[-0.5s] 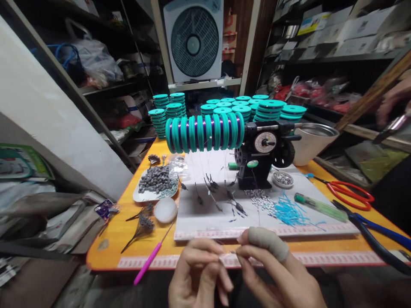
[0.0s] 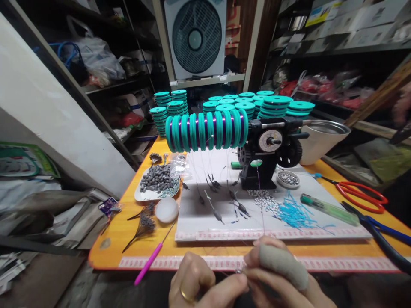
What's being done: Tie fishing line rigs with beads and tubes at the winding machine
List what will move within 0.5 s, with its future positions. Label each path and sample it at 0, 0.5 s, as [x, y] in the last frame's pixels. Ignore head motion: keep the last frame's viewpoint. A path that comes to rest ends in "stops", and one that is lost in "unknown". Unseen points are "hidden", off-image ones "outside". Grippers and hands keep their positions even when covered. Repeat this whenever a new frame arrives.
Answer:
thin purple fishing line rig with small fittings: [238, 271] [252, 295]

